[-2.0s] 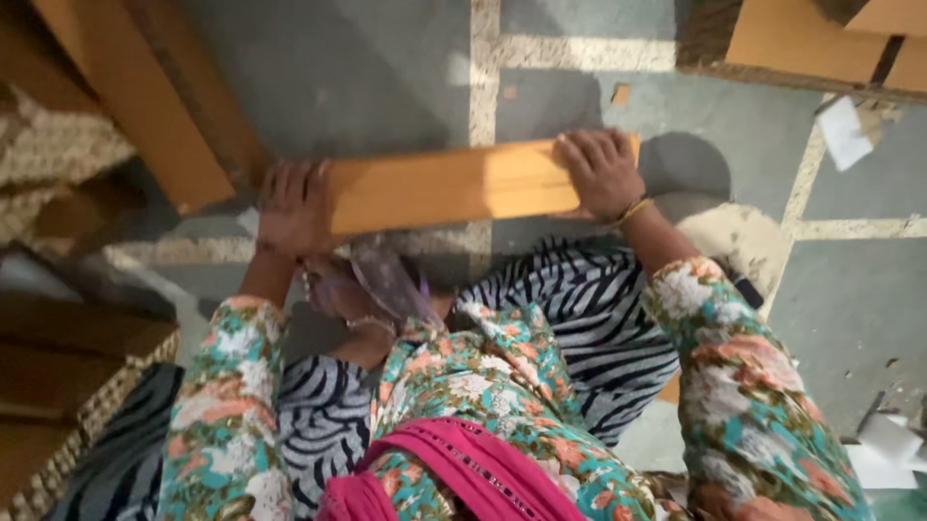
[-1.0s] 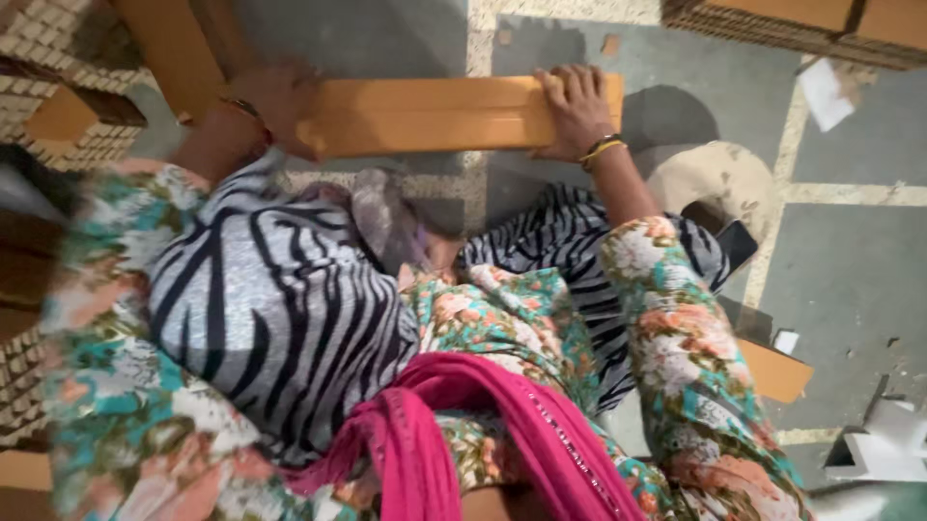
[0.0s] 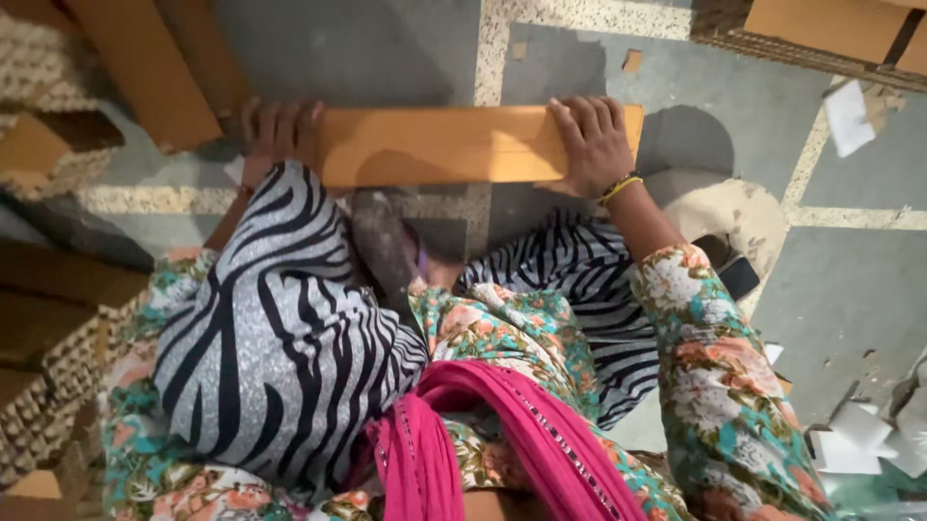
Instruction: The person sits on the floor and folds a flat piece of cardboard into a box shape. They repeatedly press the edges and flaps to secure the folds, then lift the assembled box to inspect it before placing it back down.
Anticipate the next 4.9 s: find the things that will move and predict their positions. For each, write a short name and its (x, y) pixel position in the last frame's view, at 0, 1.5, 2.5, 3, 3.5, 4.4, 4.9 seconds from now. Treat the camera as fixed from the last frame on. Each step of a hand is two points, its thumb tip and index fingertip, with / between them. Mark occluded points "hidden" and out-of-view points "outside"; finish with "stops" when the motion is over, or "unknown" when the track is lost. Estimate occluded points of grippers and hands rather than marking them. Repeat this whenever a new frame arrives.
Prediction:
long folded brown cardboard piece: (449, 145) (412, 130) (422, 130) (439, 140) (446, 125) (433, 131) (441, 141)
left hand: (312, 144)/(310, 113) (295, 176)/(265, 88) (306, 162)/(283, 86) (418, 167)/(424, 104) (443, 159)/(432, 87) (344, 176)/(314, 95) (392, 187)/(386, 101)
right hand: (530, 185)/(555, 99) (529, 170)/(549, 86) (524, 172)/(542, 85) (444, 157)/(443, 99) (443, 163)/(449, 86) (531, 164)/(556, 91) (495, 188)/(509, 97)

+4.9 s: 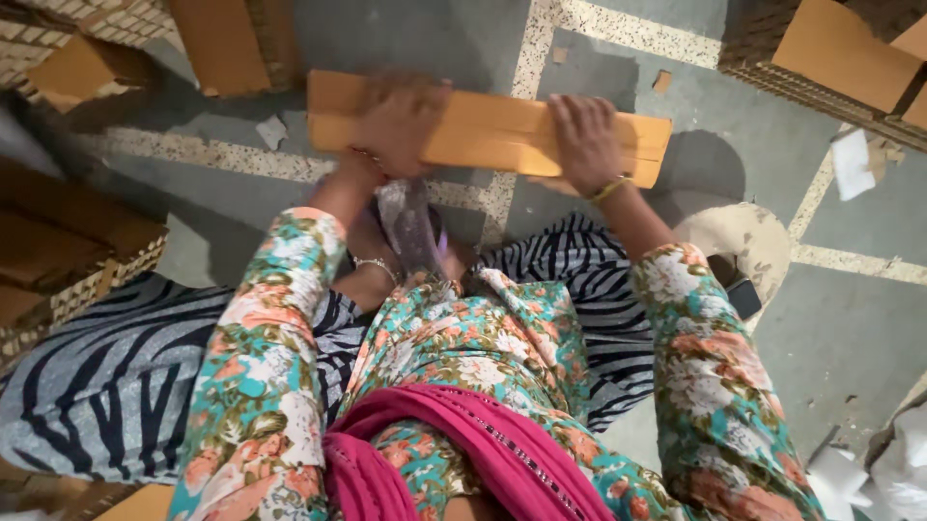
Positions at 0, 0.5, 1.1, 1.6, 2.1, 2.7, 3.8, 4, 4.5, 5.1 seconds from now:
long folded brown cardboard piece: (488, 132) (488, 130) (496, 124) (501, 117) (494, 116) (507, 70) (480, 78) (463, 73) (487, 114) (492, 106)
left hand: (435, 170)/(444, 84) (471, 156)/(484, 96) (389, 155)/(390, 74) (407, 140)/(395, 64) (457, 154)/(483, 81) (549, 50)/outside (394, 46)/outside (358, 3)/outside (391, 80)/(363, 45) (389, 74)/(379, 50)
right hand: (532, 186)/(558, 99) (487, 171)/(502, 90) (590, 173)/(623, 98) (602, 172)/(630, 96) (547, 155)/(579, 118) (519, 165)/(589, 114) (637, 123)/(649, 115) (619, 122)/(641, 110) (583, 114)/(592, 91) (582, 102)/(593, 81)

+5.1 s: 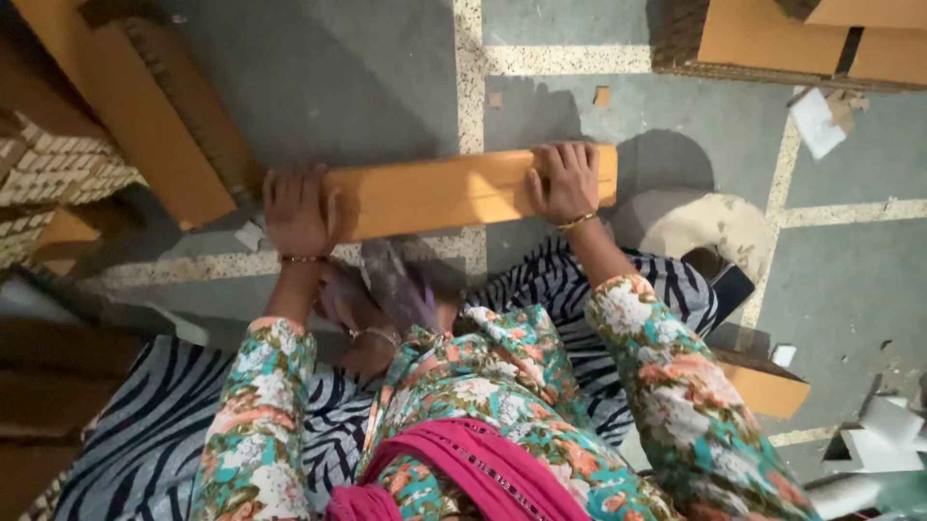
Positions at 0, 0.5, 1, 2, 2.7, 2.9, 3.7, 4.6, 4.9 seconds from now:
long folded brown cardboard piece: (442, 194) (444, 180) (445, 185) (433, 191) (436, 189) (471, 189) (464, 187) (456, 189) (442, 186)
left hand: (335, 187)/(321, 166) (353, 166)/(336, 150) (409, 182)/(388, 149) (348, 200)/(316, 165) (367, 183)/(335, 161) (505, 162)/(487, 150) (488, 158)/(471, 154) (308, 143)/(304, 167) (330, 153)/(322, 156)
right hand: (530, 171)/(537, 150) (472, 176)/(485, 141) (436, 168)/(446, 145) (559, 157)/(563, 148) (551, 149)/(562, 145) (498, 161)/(507, 149) (487, 156)/(494, 152) (618, 143)/(609, 145) (563, 152)/(568, 143)

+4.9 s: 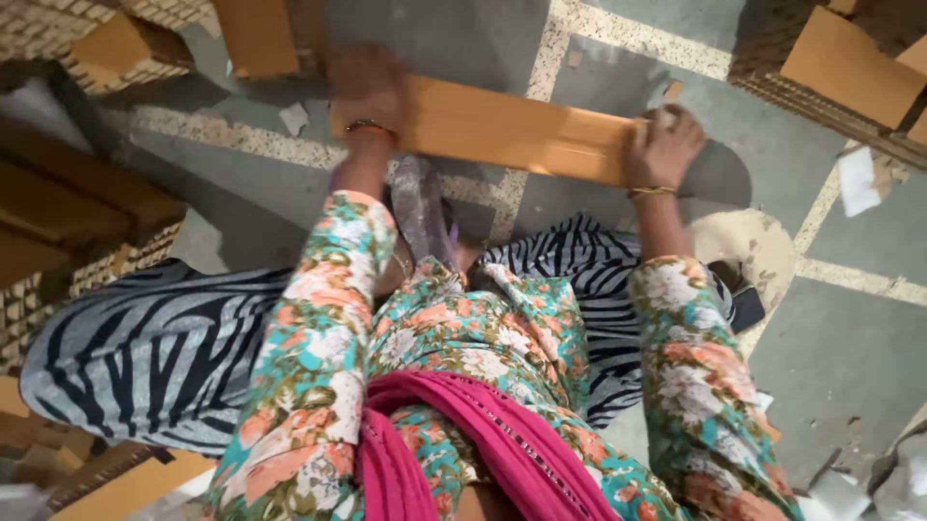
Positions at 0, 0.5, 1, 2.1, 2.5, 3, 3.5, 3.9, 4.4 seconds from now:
long folded brown cardboard piece: (507, 132) (489, 122) (496, 117) (495, 131) (520, 131) (513, 128) (510, 129) (522, 125) (517, 115)
left hand: (408, 66)/(396, 69) (476, 92)/(467, 87) (486, 88)/(477, 87) (287, 96)/(288, 96) (351, 80)/(354, 92) (325, 53)/(336, 80) (328, 51)/(340, 92) (312, 50)/(359, 51) (333, 29)/(354, 31)
right hand: (635, 129)/(641, 122) (474, 94)/(481, 86) (486, 86)/(494, 79) (731, 138)/(686, 151) (699, 142)/(693, 148) (693, 144)/(693, 156) (694, 145)/(681, 145) (734, 128)/(677, 125) (716, 125)/(697, 124)

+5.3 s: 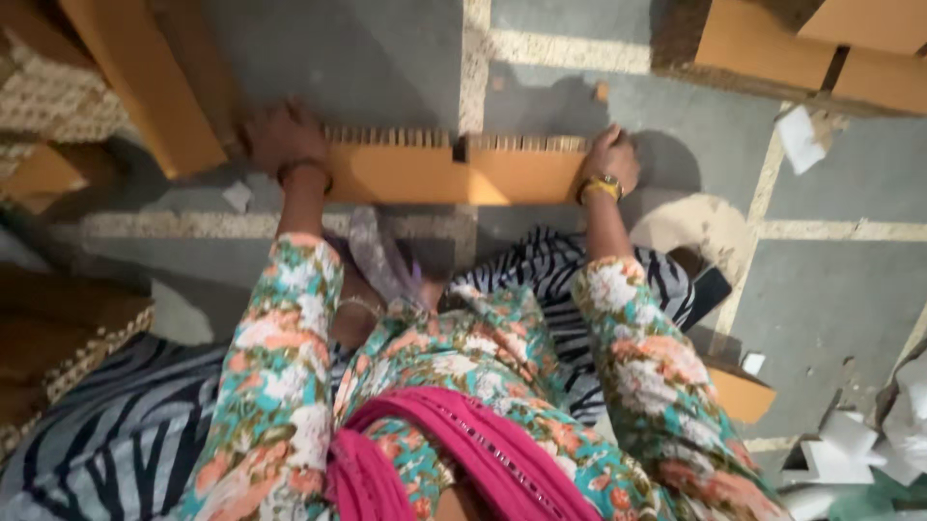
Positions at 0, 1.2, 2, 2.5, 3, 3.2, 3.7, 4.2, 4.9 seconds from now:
left hand: (290, 98)/(284, 110) (335, 132)/(311, 119) (238, 146)/(278, 167) (246, 139)/(257, 164) (245, 140)/(256, 160) (245, 135)/(259, 176) (242, 141)/(263, 161) (243, 136)/(244, 136) (237, 137)/(265, 158)
right hand: (613, 123)/(613, 133) (590, 125)/(600, 127) (635, 128)/(624, 162) (637, 127)/(615, 147) (630, 119)/(615, 145) (631, 124)/(608, 146) (631, 114)/(605, 136) stops

